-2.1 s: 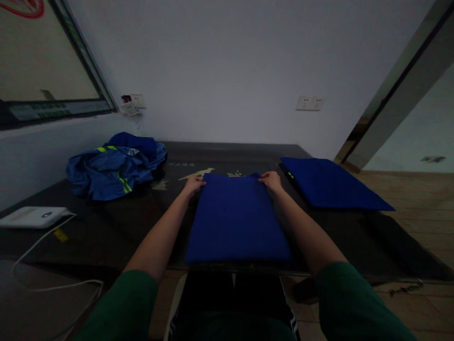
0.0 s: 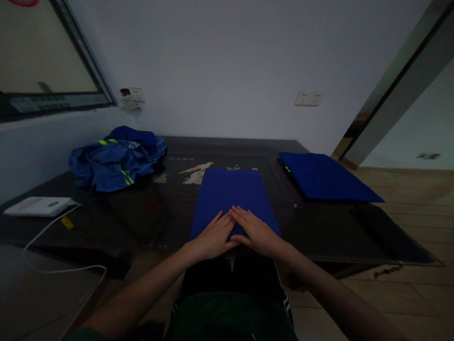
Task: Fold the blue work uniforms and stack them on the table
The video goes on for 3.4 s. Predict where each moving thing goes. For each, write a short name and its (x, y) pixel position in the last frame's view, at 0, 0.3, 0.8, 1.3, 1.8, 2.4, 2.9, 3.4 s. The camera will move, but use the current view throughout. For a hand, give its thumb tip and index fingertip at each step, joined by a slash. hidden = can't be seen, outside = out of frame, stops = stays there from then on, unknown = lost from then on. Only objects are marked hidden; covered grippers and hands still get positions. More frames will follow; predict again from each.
folded dark blue uniform: (233, 203) (233, 203) (233, 203) (233, 203) (233, 203) (234, 202) (310, 166) (327, 177)
left hand: (238, 240)/(239, 215) (237, 245)/(237, 215) (235, 238)/(236, 212) (220, 236)/(223, 214) (205, 185)/(205, 183) (210, 185)/(207, 175) (276, 148)/(271, 137) (303, 172)/(295, 159)

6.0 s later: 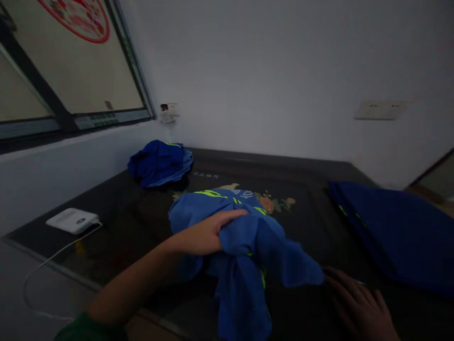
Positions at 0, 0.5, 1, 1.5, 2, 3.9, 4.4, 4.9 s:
light blue work shirt with reflective stripes: hidden (263, 303) (256, 278) (260, 290) outside (304, 278) hidden (249, 202)
right hand: (334, 299)/(319, 278) (357, 301)/(342, 276) outside outside outside/(360, 314) unknown

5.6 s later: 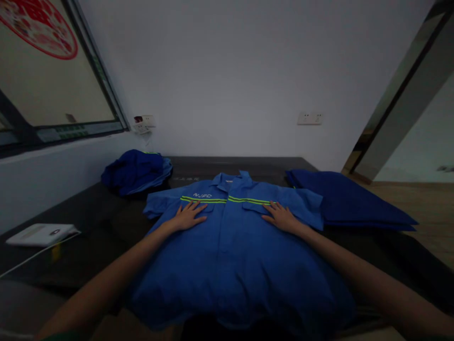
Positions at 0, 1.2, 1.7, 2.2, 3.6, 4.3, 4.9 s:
light blue work shirt with reflective stripes: (227, 239) (223, 227) (226, 229) (228, 190) (228, 230) (226, 221) (225, 239)
left hand: (205, 218)/(206, 205) (187, 234)/(196, 225) (127, 302)/(147, 284) (122, 213)/(128, 207) (163, 317)/(183, 298) (168, 277)/(186, 268) (178, 325)/(188, 336)
right hand: (262, 215)/(263, 205) (262, 211)/(258, 205) (332, 298)/(320, 278) (348, 212)/(340, 205) (321, 315)/(299, 292) (319, 285)/(296, 274) (303, 323)/(294, 327)

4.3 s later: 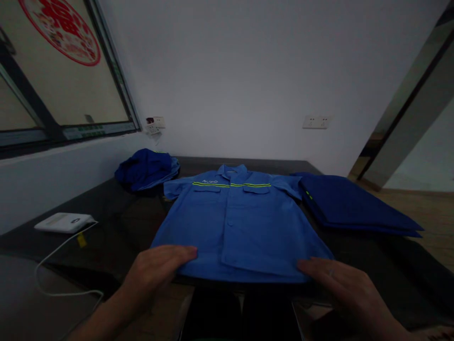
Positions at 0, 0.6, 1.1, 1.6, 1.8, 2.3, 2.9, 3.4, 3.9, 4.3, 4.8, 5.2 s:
light blue work shirt with reflective stripes: (231, 216) (229, 234) (229, 236) (228, 237) (228, 237) (230, 235) (229, 230) (230, 227) (230, 226) (230, 228) stops
left hand: (179, 262)/(195, 255) (185, 309)/(194, 319) unknown
right hand: (318, 280)/(296, 269) (302, 318)/(293, 321) unknown

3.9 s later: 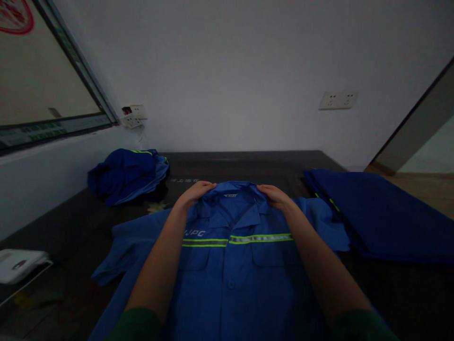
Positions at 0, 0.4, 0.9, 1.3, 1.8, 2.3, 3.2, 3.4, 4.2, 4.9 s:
left hand: (219, 186)/(217, 192) (214, 187)/(214, 188) (215, 193)/(214, 187) (205, 185)/(206, 186) (206, 189)/(208, 186) (207, 193)/(219, 190) (212, 192)/(218, 187) (215, 192)/(219, 188) (227, 190)/(231, 185) (244, 187)/(247, 187)
right hand: (257, 188)/(255, 190) (259, 189)/(260, 192) (251, 190)/(253, 187) (256, 187)/(257, 190) (254, 191)/(251, 182) (251, 190)/(244, 189) (251, 188)/(247, 188) (251, 190)/(247, 189) (249, 198)/(244, 199) (249, 201)/(244, 201)

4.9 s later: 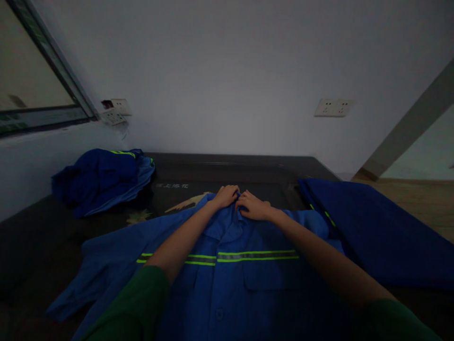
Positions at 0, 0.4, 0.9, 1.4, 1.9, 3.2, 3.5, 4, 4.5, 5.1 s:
light blue work shirt with reflective stripes: (221, 298) (222, 299) (222, 299) (220, 301) (220, 303) (220, 307) (220, 309) (220, 311) (220, 311) (219, 306)
left hand: (237, 195)/(240, 195) (240, 193)/(245, 195) (239, 194)/(240, 193) (209, 190)/(212, 189) (206, 194)/(205, 197) (205, 198)/(201, 195) (213, 230)/(213, 207) (179, 209)/(182, 202) (104, 242)/(102, 241) (93, 236)/(92, 238)
right hand: (242, 212)/(236, 212) (250, 208)/(247, 203) (246, 211)/(246, 204) (239, 196)/(237, 196) (237, 195)/(240, 190) (224, 235)/(223, 228) (217, 247)/(215, 227) (209, 222)/(209, 219) (207, 201)/(203, 196) (202, 198)/(200, 195)

